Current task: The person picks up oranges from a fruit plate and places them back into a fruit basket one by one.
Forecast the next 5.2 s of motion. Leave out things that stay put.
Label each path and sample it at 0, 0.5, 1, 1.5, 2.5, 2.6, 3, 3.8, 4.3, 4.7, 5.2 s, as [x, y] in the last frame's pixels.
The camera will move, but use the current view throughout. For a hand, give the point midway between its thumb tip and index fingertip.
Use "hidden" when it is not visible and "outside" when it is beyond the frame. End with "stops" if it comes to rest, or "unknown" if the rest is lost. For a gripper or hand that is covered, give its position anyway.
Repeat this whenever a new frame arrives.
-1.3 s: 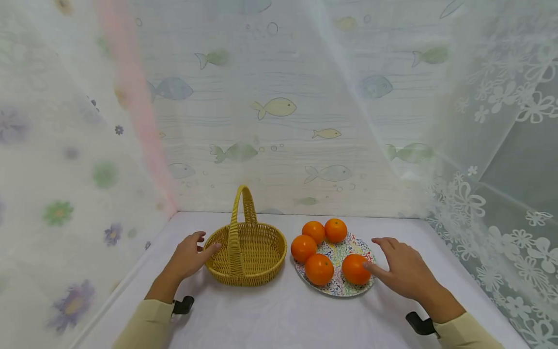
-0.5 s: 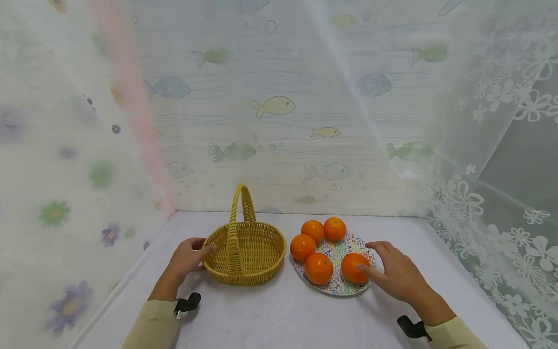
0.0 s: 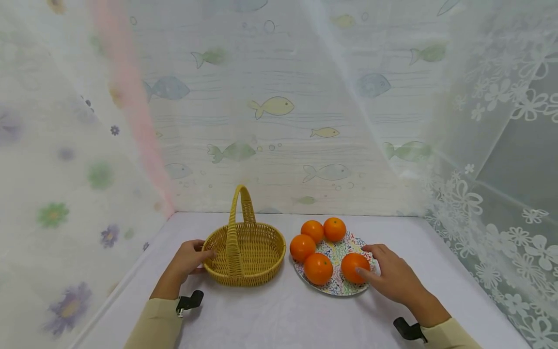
orange: [354, 269] [355, 268] [355, 268] [355, 267] [354, 264] [354, 263] [352, 258] [337, 246] [330, 236] [325, 229] [315, 221]
right hand: [355, 257] [351, 260] [352, 262] [350, 263] [349, 260] [349, 259] [346, 254] [333, 243] [326, 233] [321, 226] [312, 220]

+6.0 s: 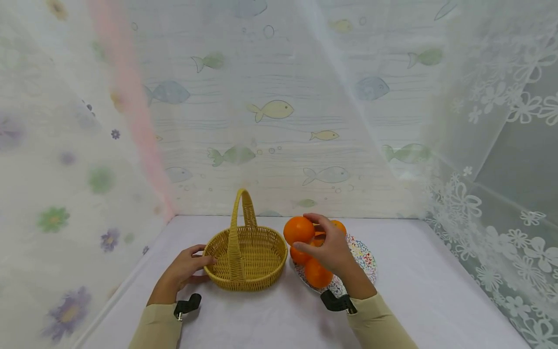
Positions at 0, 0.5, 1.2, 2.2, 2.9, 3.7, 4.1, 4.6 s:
orange: [299, 232] [286, 241] [275, 250] [264, 257] [262, 261] [262, 262] stops
right hand: [296, 229] [283, 238] [272, 247] [261, 254] [259, 256] [259, 257] [259, 255] [264, 256]

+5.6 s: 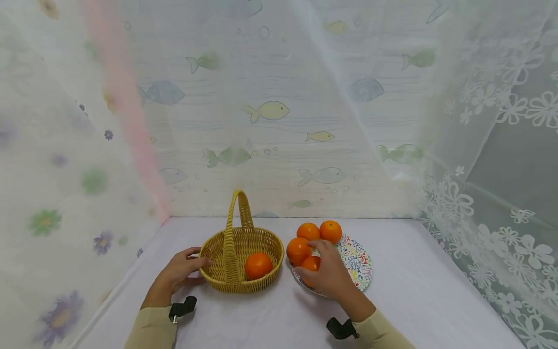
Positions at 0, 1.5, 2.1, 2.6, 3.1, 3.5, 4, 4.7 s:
orange: [312, 269] [312, 265] [304, 259] [295, 252] [289, 246] [286, 244] [279, 250] [272, 251]
right hand: [298, 256] [304, 261] [297, 256] [289, 248] [282, 241] [281, 241] [272, 246] [269, 248]

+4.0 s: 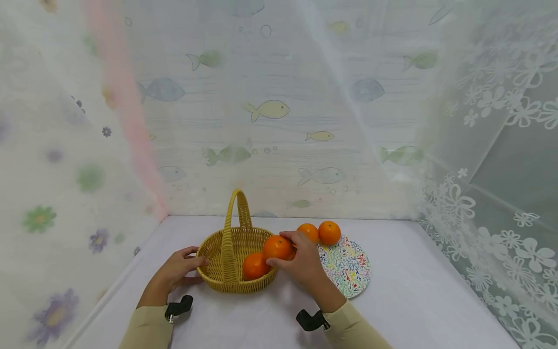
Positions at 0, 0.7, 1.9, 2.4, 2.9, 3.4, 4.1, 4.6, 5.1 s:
orange: [278, 250] [271, 251] [260, 259] [257, 262] [256, 265] stops
right hand: [271, 246] [268, 248] [255, 257] [254, 257] [253, 260] [254, 260] [261, 253] [273, 247] [281, 244]

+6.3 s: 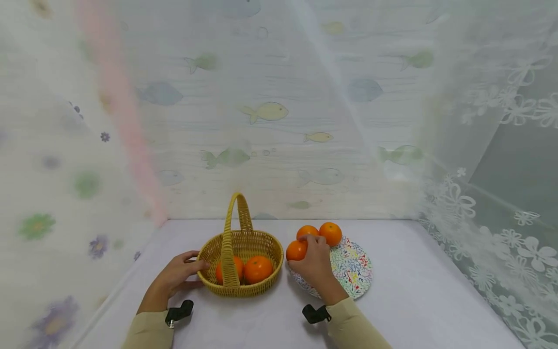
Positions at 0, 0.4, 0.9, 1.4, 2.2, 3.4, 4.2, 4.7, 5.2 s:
orange: [298, 252] [299, 252] [299, 249] [296, 245] [284, 238] [267, 241] [261, 245] stops
right hand: [292, 251] [294, 250] [294, 248] [292, 243] [279, 235] [263, 240] [259, 243] stops

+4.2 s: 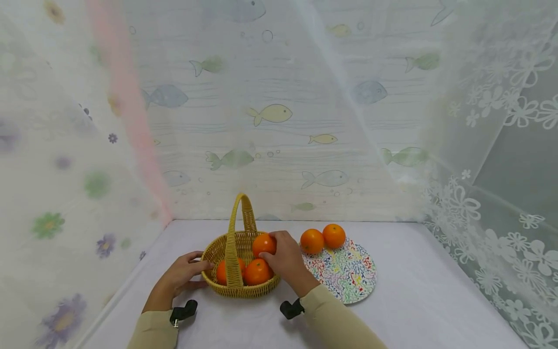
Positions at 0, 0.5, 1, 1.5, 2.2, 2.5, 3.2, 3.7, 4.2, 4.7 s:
right hand: [263, 244] [262, 245] [262, 245] [262, 246] [268, 243] [278, 237] [300, 240] [303, 240] [305, 242] [308, 242]

